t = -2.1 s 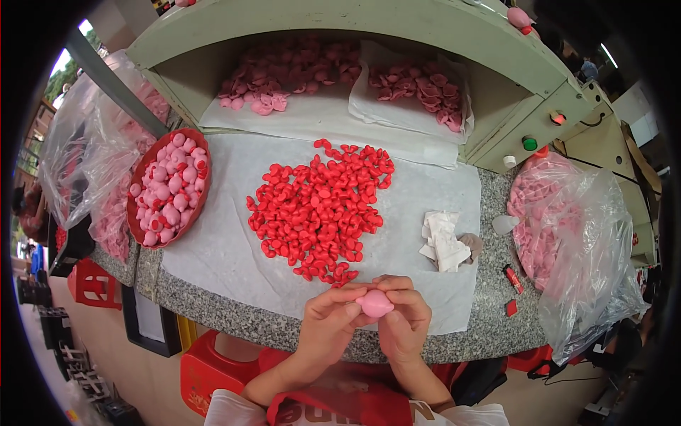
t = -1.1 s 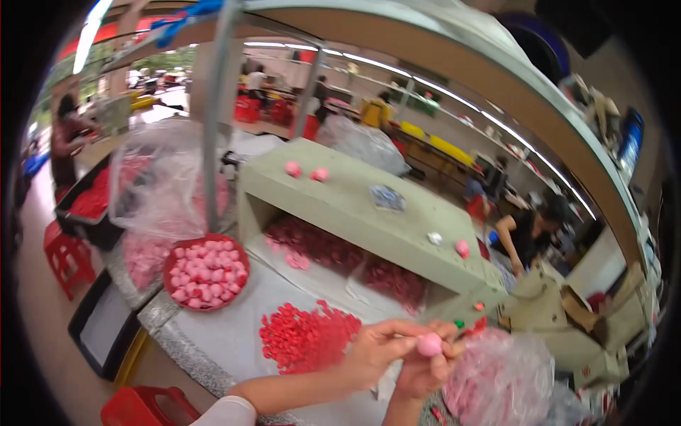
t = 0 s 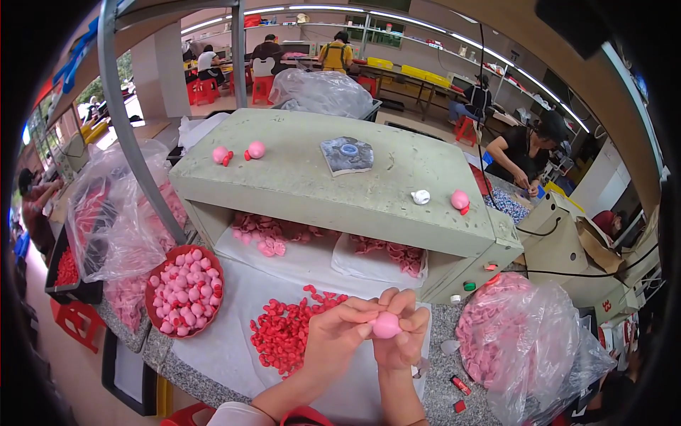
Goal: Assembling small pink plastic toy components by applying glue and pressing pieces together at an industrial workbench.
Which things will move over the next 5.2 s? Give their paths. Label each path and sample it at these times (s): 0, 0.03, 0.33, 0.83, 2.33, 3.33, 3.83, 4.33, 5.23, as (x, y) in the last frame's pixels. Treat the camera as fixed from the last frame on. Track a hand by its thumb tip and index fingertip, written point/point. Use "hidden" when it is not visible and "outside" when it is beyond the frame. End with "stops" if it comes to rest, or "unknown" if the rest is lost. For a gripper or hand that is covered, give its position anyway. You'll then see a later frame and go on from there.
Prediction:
round pink toy with red feet: (386, 325) (387, 326) (382, 319) (373, 308) (368, 313) (387, 320) (377, 317) (377, 309) (373, 315)
left hand: (368, 326)/(371, 315) (368, 327)/(371, 316) (367, 321)/(370, 309) (369, 318)/(370, 294) (366, 323)/(367, 300) (385, 328)/(389, 310) (378, 329)/(375, 294) (372, 315)/(372, 288) (372, 329)/(367, 306)
right hand: (398, 337)/(402, 328) (398, 337)/(403, 329) (397, 331)/(400, 322) (376, 320)/(384, 311) (374, 323)/(381, 315) (397, 331)/(402, 324) (386, 334)/(398, 325) (377, 325)/(386, 294) (380, 322)/(376, 301)

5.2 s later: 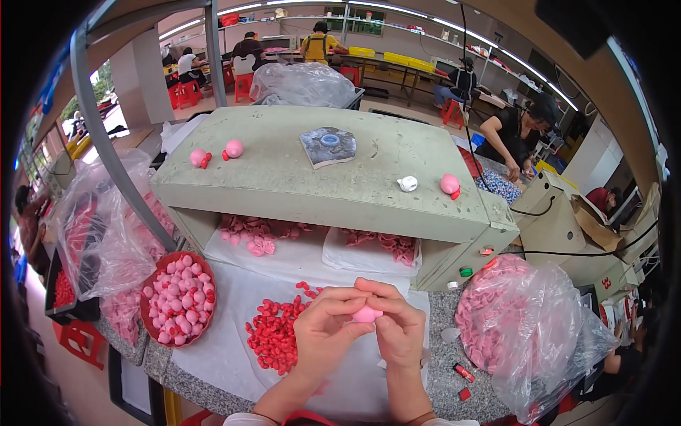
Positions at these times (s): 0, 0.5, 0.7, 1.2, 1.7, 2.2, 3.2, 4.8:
round pink toy with red feet: (367, 313) (370, 311) (359, 304) (367, 299) (369, 302) (369, 304) (370, 304) (363, 301)
left hand: (367, 327)/(360, 304) (375, 324)/(365, 302) (356, 308)/(350, 283) (353, 301)/(360, 282) (358, 315)/(360, 283) (361, 319)/(362, 284) (361, 319)/(360, 287) (354, 309)/(363, 285)
right hand: (375, 320)/(369, 298) (377, 313)/(370, 296) (370, 318)/(366, 298) (368, 314)/(371, 279) (369, 315)/(372, 277) (372, 320)/(371, 278) (371, 319)/(370, 278) (369, 316)/(373, 300)

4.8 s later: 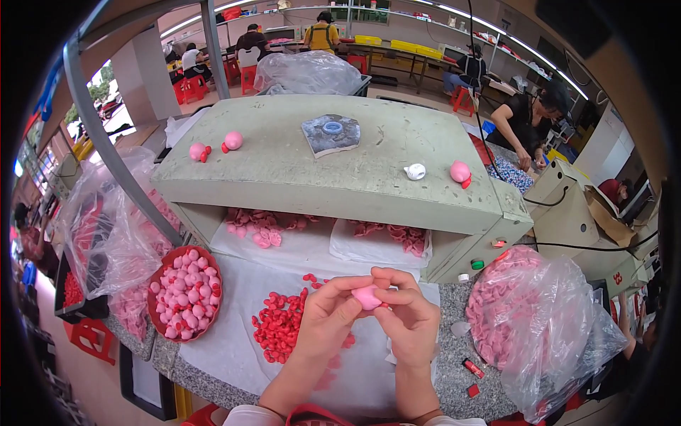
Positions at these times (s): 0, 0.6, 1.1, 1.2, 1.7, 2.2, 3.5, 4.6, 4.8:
round pink toy with red feet: (367, 297) (365, 302) (368, 300) (368, 300) (371, 300) (367, 299) (373, 304) (335, 400) (333, 399)
left hand: (358, 305)/(368, 279) (368, 314)/(368, 286) (373, 311)/(370, 286) (376, 311)/(371, 285) (359, 301)/(367, 276) (358, 301)/(366, 281) (366, 301)/(374, 290) (333, 411)/(335, 388) (331, 409)/(333, 387)
right hand: (374, 313)/(378, 296) (372, 310)/(374, 300) (375, 308)/(378, 297) (379, 308)/(382, 294) (381, 306)/(384, 282) (373, 307)/(368, 274) (374, 302)/(367, 282) (338, 408)/(337, 391) (336, 408)/(335, 394)

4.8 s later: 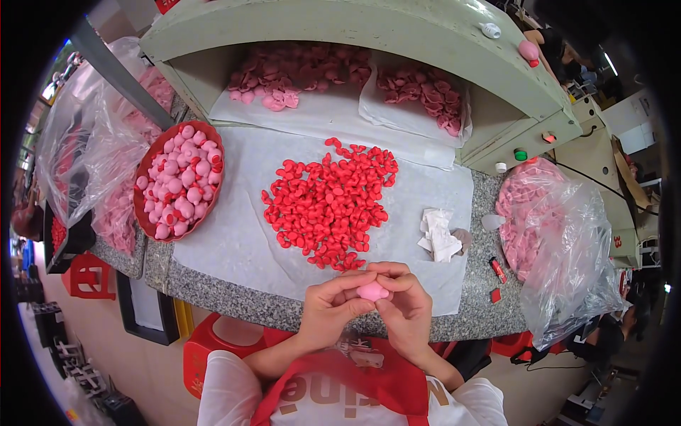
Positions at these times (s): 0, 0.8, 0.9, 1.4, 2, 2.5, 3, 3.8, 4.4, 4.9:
round pink toy with red feet: (372, 291) (362, 286) (362, 288) (359, 287) (374, 274) (385, 292) (390, 307) (392, 313) (394, 288) (392, 295)
left hand: (369, 304)/(372, 275) (350, 260)/(375, 268) (350, 262)/(377, 271) (337, 261)/(375, 266) (376, 284)/(380, 251) (392, 313)/(393, 271) (393, 323)/(401, 291) (388, 317)/(401, 301) (381, 294)/(389, 260) (380, 292)/(391, 276)
right hand: (376, 302)/(378, 284) (366, 308)/(376, 287) (365, 307)/(378, 288) (368, 298)/(367, 281) (444, 278)/(455, 268) (368, 347)/(404, 236) (371, 357)/(399, 234) (364, 333)/(371, 277) (406, 280)/(389, 250) (404, 301)/(380, 264)

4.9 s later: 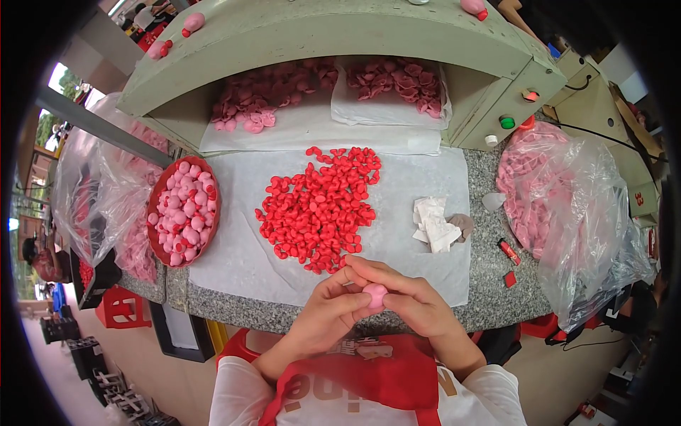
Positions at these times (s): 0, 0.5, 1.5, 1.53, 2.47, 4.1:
round pink toy with red feet: (375, 296) (374, 292) (373, 273) (372, 273) (356, 280) hidden
left hand: (362, 294)/(373, 277) (366, 288)/(373, 269) (363, 282)/(368, 243) (362, 281)/(367, 244) (356, 290)/(365, 258) (292, 91)/(287, 86)
right hand: (386, 302)/(359, 266) (381, 296)/(355, 270) (379, 286)/(377, 256) (380, 286)/(376, 256) (369, 276)/(373, 270) unknown

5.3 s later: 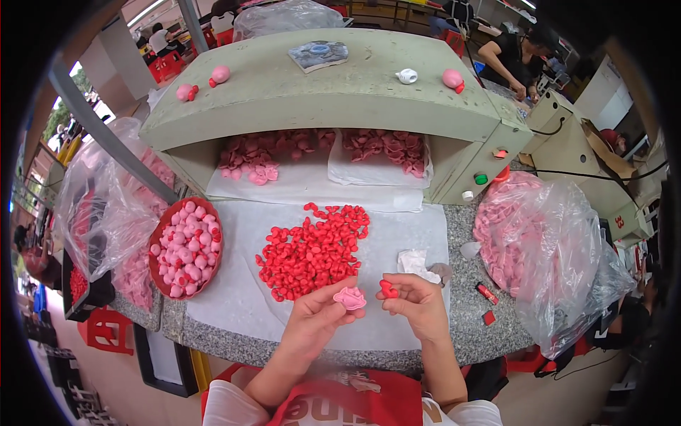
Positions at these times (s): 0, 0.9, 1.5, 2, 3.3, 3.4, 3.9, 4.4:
pink plastic half shell: (350, 298) (365, 311) (361, 298) (367, 297) (355, 287) (361, 284) (365, 295) hidden
red plastic feet piece: (388, 290) (372, 318) (372, 301) (380, 297) (371, 288) (369, 296) (374, 301) (349, 302)
left hand: (339, 300)/(351, 279) (350, 307)/(363, 289) (353, 296)/(361, 290) (361, 303)/(359, 290) (355, 291)/(359, 277) (354, 294)/(360, 272) (363, 309)/(363, 279) (343, 305)/(357, 280)
right hand: (386, 301)/(386, 275) (375, 320)/(378, 305) (368, 314)/(373, 294) (375, 311)/(380, 295) (366, 297)/(369, 278) (372, 303)/(371, 282) (375, 310)/(379, 280) (372, 322)/(376, 287)

